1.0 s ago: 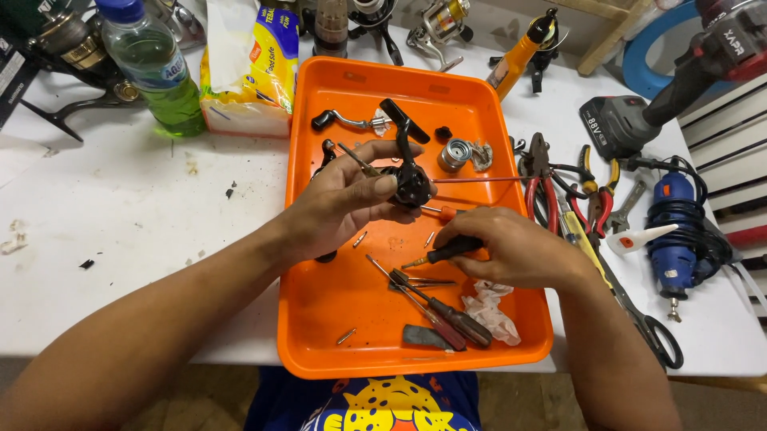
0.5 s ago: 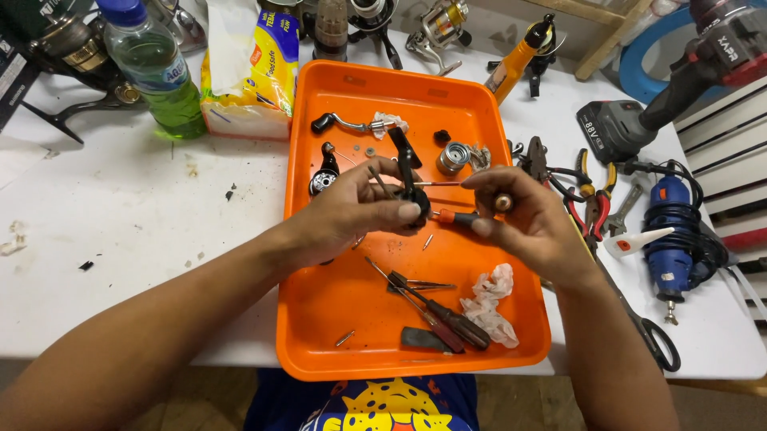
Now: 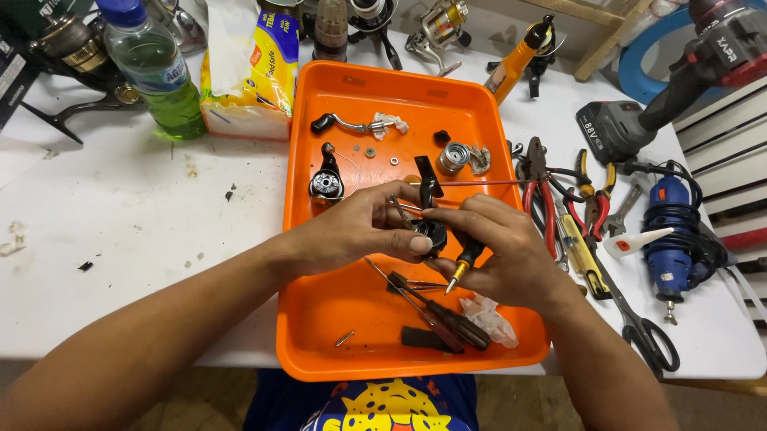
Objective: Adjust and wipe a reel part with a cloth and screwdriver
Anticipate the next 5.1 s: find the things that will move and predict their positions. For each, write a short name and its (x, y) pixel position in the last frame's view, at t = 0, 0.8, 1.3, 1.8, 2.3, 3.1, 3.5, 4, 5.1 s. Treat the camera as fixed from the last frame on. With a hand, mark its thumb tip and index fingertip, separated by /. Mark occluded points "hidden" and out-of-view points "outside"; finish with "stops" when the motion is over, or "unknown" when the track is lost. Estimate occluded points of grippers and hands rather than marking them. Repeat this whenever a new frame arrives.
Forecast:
black fishing reel body: (429, 230) (410, 198) (413, 204) (413, 207) (413, 208) (413, 207) (414, 209) (422, 227) (384, 225)
black and orange screwdriver with gold collar: (469, 255) (495, 218) (494, 222) (491, 222) (490, 220) (494, 218) (540, 205) (471, 240) (476, 248)
black reel side cover: hidden hidden hidden hidden hidden hidden hidden (434, 232) (445, 264)
left hand: (426, 244)/(435, 210) (399, 209)/(420, 164) (408, 222)/(420, 175) (410, 228)/(421, 177) (413, 230)/(420, 178) (408, 226)/(417, 179) (410, 226)/(413, 188) (420, 245)/(432, 201) (394, 171)/(418, 206)
right hand: (426, 256)/(428, 211) (494, 219)/(488, 203) (485, 226)/(481, 210) (479, 225)/(476, 209) (505, 211)/(494, 184) (504, 210)/(503, 177) (545, 208)/(549, 187) (429, 249)/(431, 200) (462, 275)/(456, 246)

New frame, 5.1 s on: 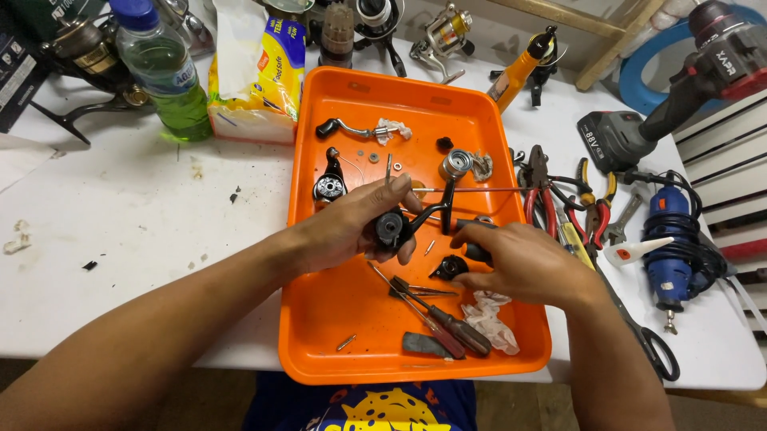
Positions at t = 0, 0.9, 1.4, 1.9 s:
black fishing reel body: (391, 227) (387, 213) (379, 192) (391, 208)
black and orange screwdriver with gold collar: (479, 253) (506, 222) (479, 217) (461, 229)
left hand: (402, 175)/(424, 210) (402, 163)/(414, 190) (414, 203)/(407, 175) (422, 236)/(419, 186)
right hand: (465, 279)/(459, 250) (520, 173)/(482, 187) (478, 227)/(461, 209) (453, 234)/(436, 216)

